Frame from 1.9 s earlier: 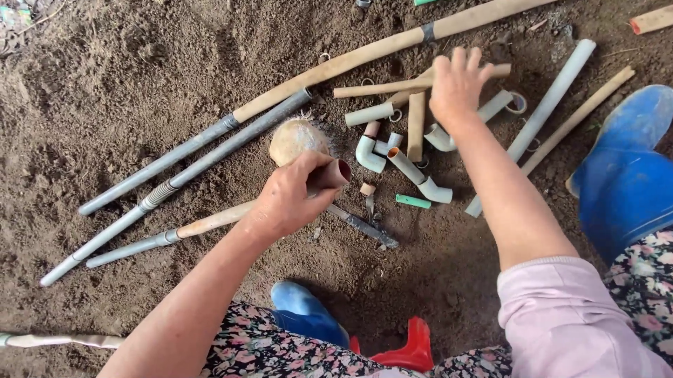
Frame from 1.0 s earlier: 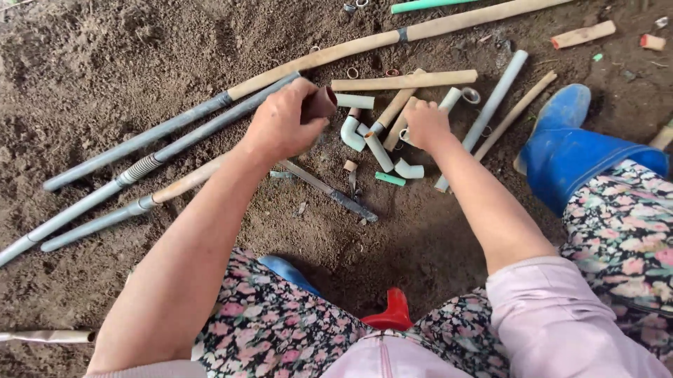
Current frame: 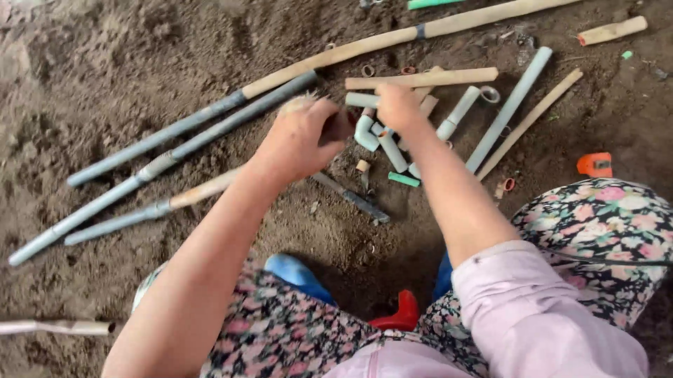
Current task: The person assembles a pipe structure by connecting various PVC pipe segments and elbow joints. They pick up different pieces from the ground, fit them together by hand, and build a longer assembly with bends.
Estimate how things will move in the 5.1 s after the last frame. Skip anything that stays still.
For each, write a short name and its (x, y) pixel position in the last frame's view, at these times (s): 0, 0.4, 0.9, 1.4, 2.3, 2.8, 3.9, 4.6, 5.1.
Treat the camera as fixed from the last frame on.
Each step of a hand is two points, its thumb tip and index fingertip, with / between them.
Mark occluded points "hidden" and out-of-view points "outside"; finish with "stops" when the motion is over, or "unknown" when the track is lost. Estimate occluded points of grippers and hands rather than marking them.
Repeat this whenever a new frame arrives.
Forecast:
long tan hose with blue-grey end: (207, 189) (218, 162) (198, 162) (197, 210) (239, 159) (235, 162) (231, 170) (229, 173) (226, 173)
short grey PVC pipe: (364, 101) (359, 103) (475, 5) (453, 21) (397, 62) (406, 62) (404, 70) (394, 75) (396, 73)
left hand: (338, 148)/(335, 114) (346, 126)/(339, 99) (323, 113)/(316, 88) (337, 123)/(334, 102) (343, 108)/(332, 82) (348, 106)/(336, 86) (356, 110)/(346, 88) (360, 110)/(336, 99) (355, 108)/(335, 100)
right hand: (384, 107)/(384, 105) (367, 112)/(371, 111) (467, 39)/(480, 30) unknown

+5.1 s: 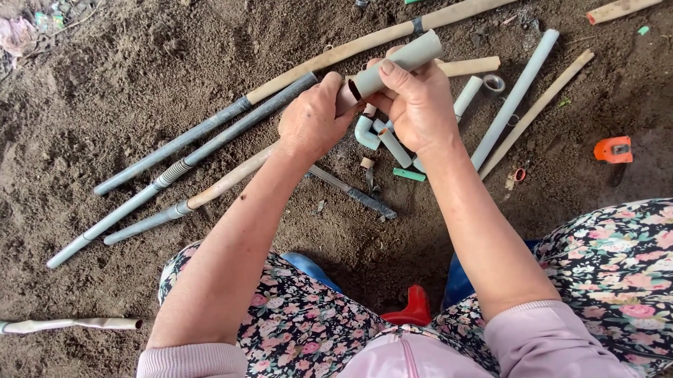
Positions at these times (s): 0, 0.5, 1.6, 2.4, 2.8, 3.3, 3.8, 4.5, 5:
short grey PVC pipe: (395, 65) (397, 64) (421, 55) (451, 131) stops
short grey PVC pipe with orange interior: (394, 148) (394, 148) (394, 148) (394, 148) (400, 133) (435, 92) (458, 141) stops
blue-grey PVC elbow: (381, 126) (381, 126) (381, 126) (381, 126) (381, 126) (381, 126) (381, 126) (387, 97) (398, 49)
right hand: (384, 66)/(390, 58) (382, 66)/(391, 56) (417, 47)/(425, 34) (410, 146)/(415, 144) (395, 148)/(405, 136) (428, 97)/(434, 91) (435, 119)/(434, 113) (412, 68)/(410, 61) (401, 69)/(393, 53)

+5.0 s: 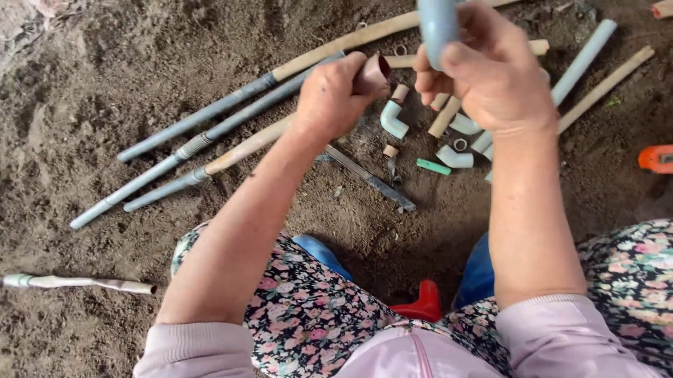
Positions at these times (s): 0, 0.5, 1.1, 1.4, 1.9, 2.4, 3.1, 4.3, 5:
long tan hose with blue-grey end: (248, 147) (242, 151) (244, 158) (247, 159) (243, 163) (245, 153) (245, 152) (241, 150) (245, 158)
blue-grey PVC elbow: (439, 26) (398, 54) (397, 57) (392, 60) (392, 53) (383, 54) (381, 62) (372, 76) (380, 81)
left hand: (383, 91)/(364, 83) (373, 89)/(356, 64) (378, 89)/(352, 80) (386, 90)/(357, 84) (378, 82)/(359, 78) (363, 80)/(354, 69) (364, 69)/(350, 68) (355, 90)/(350, 84) (365, 102)/(356, 90)
right hand: (443, 48)/(434, 30) (426, 38)/(393, 76) (419, 37)/(393, 83) (412, 42)/(405, 62) (421, 39)/(397, 55) (402, 48)/(396, 56) (400, 51)/(390, 51) (383, 74)/(377, 61) (384, 59)/(379, 81)

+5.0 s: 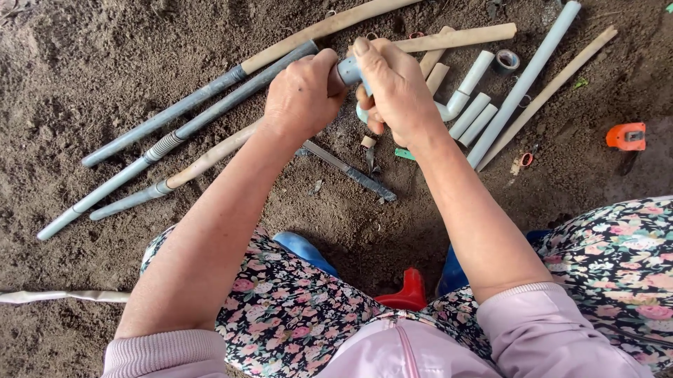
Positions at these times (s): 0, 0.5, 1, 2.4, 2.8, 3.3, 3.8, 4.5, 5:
long tan hose with blue-grey end: (216, 154) (208, 170) (217, 157) (199, 139) (220, 148) (226, 139) (235, 142) (229, 140) (225, 137)
blue-grey PVC elbow: (352, 70) (349, 80) (366, 65) outside (386, 35) (426, 36) (427, 55) (414, 36) (409, 53)
left hand: (339, 93)/(329, 81) (341, 108)/(345, 98) (346, 90)/(331, 78) (358, 28)/(339, 25) (388, 70)/(366, 39) (401, 69)/(388, 47) (405, 81)/(398, 64) (392, 61)/(392, 40) (385, 70)/(385, 48)
right hand: (355, 47)/(352, 70) (354, 63)/(356, 79) (380, 32)/(355, 62) outside outside/(396, 34) (425, 67)/(410, 22) (427, 80)/(422, 49) (417, 52)/(417, 34) (411, 64)/(412, 55)

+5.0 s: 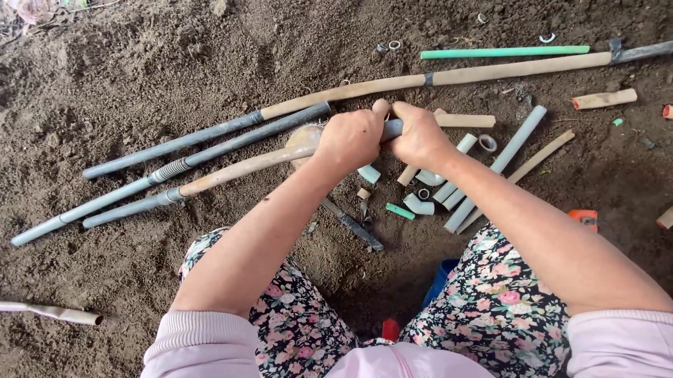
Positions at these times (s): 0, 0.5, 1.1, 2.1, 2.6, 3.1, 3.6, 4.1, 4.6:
blue-grey PVC elbow: (392, 128) (400, 118) (400, 120) (399, 116) (398, 125) (395, 120) (400, 120) (398, 122) (405, 109)
left hand: (373, 137)/(375, 122) (382, 124)/(374, 127) (381, 125)/(375, 132) (385, 118)/(374, 127) (375, 139)/(372, 139) (375, 129)/(369, 131) (376, 132)/(369, 126) (372, 130)/(362, 135) (377, 140)/(371, 112)
right hand: (393, 135)/(394, 129) (401, 136)/(395, 127) (401, 127)/(399, 120) (405, 122)/(398, 115) (401, 129)/(395, 122) (402, 126)/(397, 113) (395, 139)/(393, 123) (399, 133)/(399, 124) (398, 127)/(399, 101)

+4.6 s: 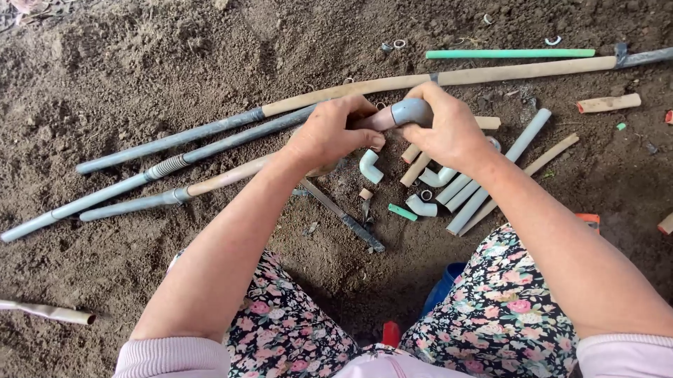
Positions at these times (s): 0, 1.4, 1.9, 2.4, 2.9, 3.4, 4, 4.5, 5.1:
long tan hose with blue-grey end: (240, 172) (241, 175) (240, 173) (241, 171) (243, 173) (239, 170) (246, 180) (243, 190) (248, 180)
blue-grey PVC elbow: (411, 112) (408, 113) (411, 109) (416, 102) (415, 104) (413, 99) (414, 128) (409, 136) (404, 130)
left hand: (383, 144)/(376, 114) (394, 135)/(385, 113) (378, 130)/(373, 119) (375, 134)/(369, 121) (379, 127)/(376, 118) (376, 115)/(375, 115) (395, 154)/(384, 136) (394, 162)/(389, 152) (374, 147)/(380, 134)
right hand: (404, 131)/(406, 104) (404, 131)/(402, 109) (403, 128)/(404, 108) (409, 121)/(409, 101) (409, 128)/(409, 100) (426, 98)/(411, 87) (406, 148)/(405, 132) (407, 151)/(403, 136) (402, 156)/(404, 140)

